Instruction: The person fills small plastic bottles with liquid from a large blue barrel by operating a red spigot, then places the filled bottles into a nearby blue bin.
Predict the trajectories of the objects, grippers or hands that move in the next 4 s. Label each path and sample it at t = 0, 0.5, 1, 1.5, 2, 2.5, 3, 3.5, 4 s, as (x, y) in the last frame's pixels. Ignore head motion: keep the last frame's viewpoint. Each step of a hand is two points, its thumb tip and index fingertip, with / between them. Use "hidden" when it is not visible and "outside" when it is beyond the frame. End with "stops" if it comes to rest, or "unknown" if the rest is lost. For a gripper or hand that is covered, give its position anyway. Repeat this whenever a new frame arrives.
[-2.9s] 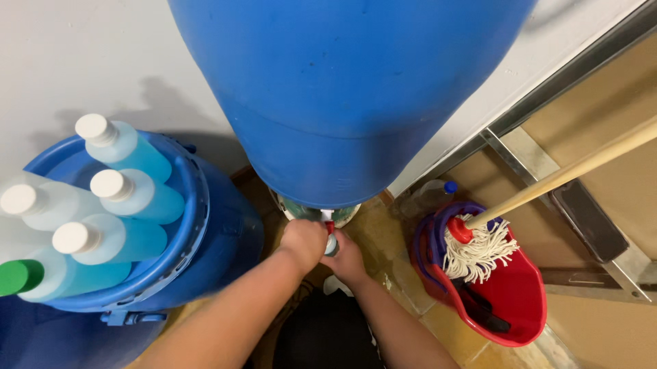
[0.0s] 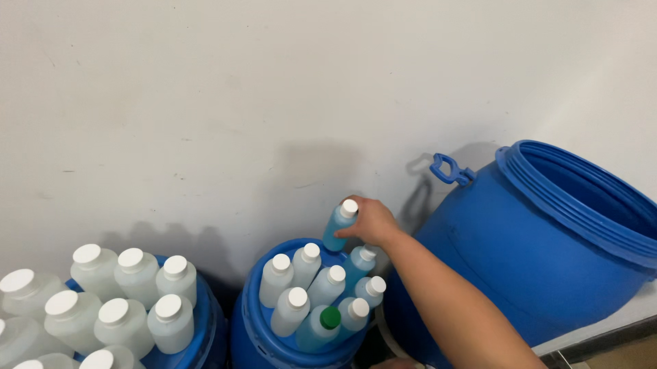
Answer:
small translucent plastic bottle: (340, 227) (334, 243) (329, 251) stops
small translucent plastic bottle: (306, 265) (306, 265) (304, 254) outside outside outside outside outside outside
white screw cap: (311, 250) (311, 250) (320, 238) outside outside outside outside outside hidden
right hand: (332, 237)/(343, 206) (325, 254)/(333, 228) (309, 248)/(319, 233) outside outside outside outside outside outside

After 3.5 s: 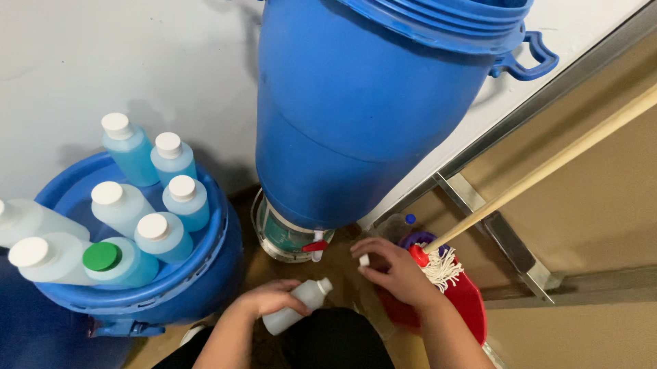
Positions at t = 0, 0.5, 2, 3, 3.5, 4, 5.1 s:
small translucent plastic bottle: (296, 305) (304, 269) (313, 265) stops
red spigot handle: (314, 246) (310, 243) (320, 246) (321, 259) stops
left hand: (307, 311)/(310, 296) (302, 284)/(297, 271) (319, 275)/(308, 256) stops
right hand: (360, 269)/(353, 257) (302, 243)/(328, 258) (320, 262)/(334, 248) (327, 261)/(321, 246) (328, 265)/(321, 247) (325, 268)/(319, 246) (321, 269)/(320, 246)

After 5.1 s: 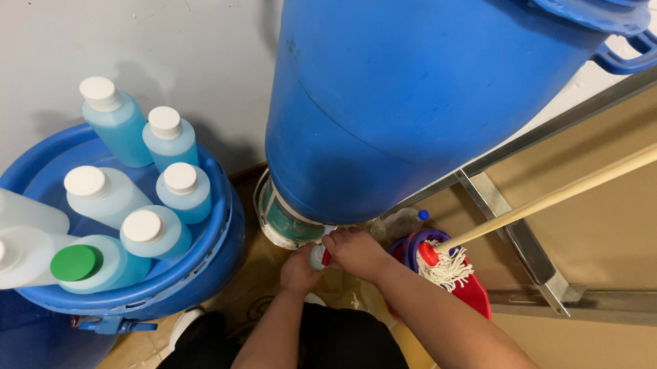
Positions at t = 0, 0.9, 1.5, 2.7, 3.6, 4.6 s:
small translucent plastic bottle: (318, 256) (318, 257) (317, 256) (318, 256) (318, 261) (306, 350)
left hand: (323, 266)/(317, 243) (322, 267)/(317, 244) (325, 266)/(317, 244) (323, 266)/(316, 244) (325, 268)/(315, 248) outside/(326, 308)
right hand: (330, 265)/(330, 240) (330, 266)/(328, 238) (329, 264)/(327, 237) (325, 262)/(329, 239) (317, 254)/(337, 239) outside/(317, 360)

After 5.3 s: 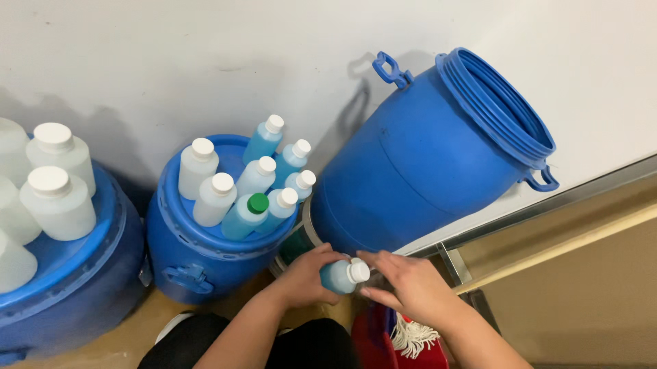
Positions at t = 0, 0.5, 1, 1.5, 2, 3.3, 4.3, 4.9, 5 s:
small translucent plastic bottle: (341, 276) (341, 273) (370, 165) (225, 135) stops
small translucent plastic bottle: (197, 169) (197, 169) (197, 169) (197, 169) (197, 169) (376, 307) (355, 330) (334, 304) (322, 296)
white screw cap: (358, 272) (360, 268) (418, 143) (237, 114) hidden (234, 117) stops
white screw cap: (202, 148) (202, 148) (202, 148) (202, 148) (202, 148) (393, 309) (392, 329) (412, 302) (393, 303)
left hand: (340, 301)/(352, 264) (339, 299)/(348, 271) (345, 266)/(334, 223) (336, 273)/(338, 264) (335, 277)/(339, 264) (376, 333)/(377, 301) (366, 344)/(368, 337) (347, 313)/(344, 295) (323, 315)/(317, 294)
right hand: (362, 292)/(358, 255) (355, 279)/(360, 261) (407, 148)/(419, 140) (226, 117)/(247, 109) (221, 124)/(238, 113) (392, 311)/(386, 301) (391, 337)/(385, 322) (408, 312)/(406, 296) (395, 303)/(384, 302)

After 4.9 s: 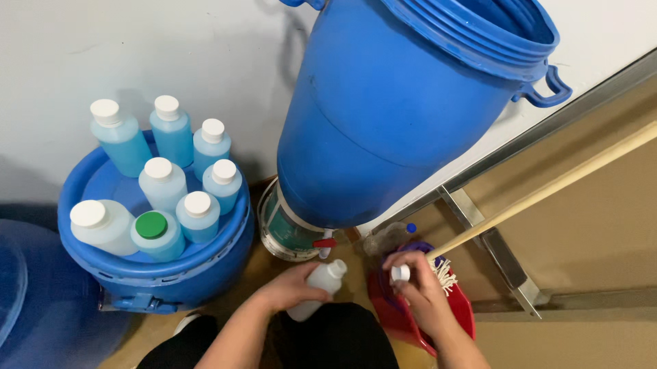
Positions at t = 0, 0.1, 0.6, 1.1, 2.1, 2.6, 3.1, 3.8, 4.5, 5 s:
small translucent plastic bottle: (316, 289) (309, 278) (317, 263) stops
white screw cap: (400, 273) (386, 271) hidden hidden hidden hidden hidden hidden hidden hidden
left hand: (330, 298)/(330, 275) (312, 299)/(305, 276) (321, 270)/(309, 263) (316, 266)/(310, 254) (325, 268)/(313, 256) stops
right hand: (398, 284)/(392, 268) (388, 271)/(376, 273) (310, 238)/(338, 243) (309, 242)/(332, 255) (328, 259)/(342, 250) (333, 250)/(339, 253) (332, 246)/(337, 251) (333, 247)/(337, 251) (333, 249)/(338, 252) (327, 247)/(336, 249)

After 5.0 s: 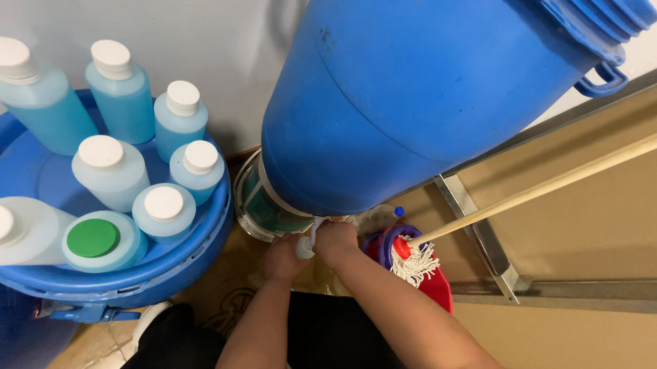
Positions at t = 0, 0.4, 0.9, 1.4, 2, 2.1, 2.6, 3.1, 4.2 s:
right hand: (317, 235)/(326, 238) (333, 232)/(332, 227) (324, 247)/(322, 234) (326, 255)/(325, 232) (318, 257)/(322, 232) (317, 257)/(322, 231) (317, 257)/(322, 232) (319, 257)/(322, 231) (325, 252)/(332, 225)

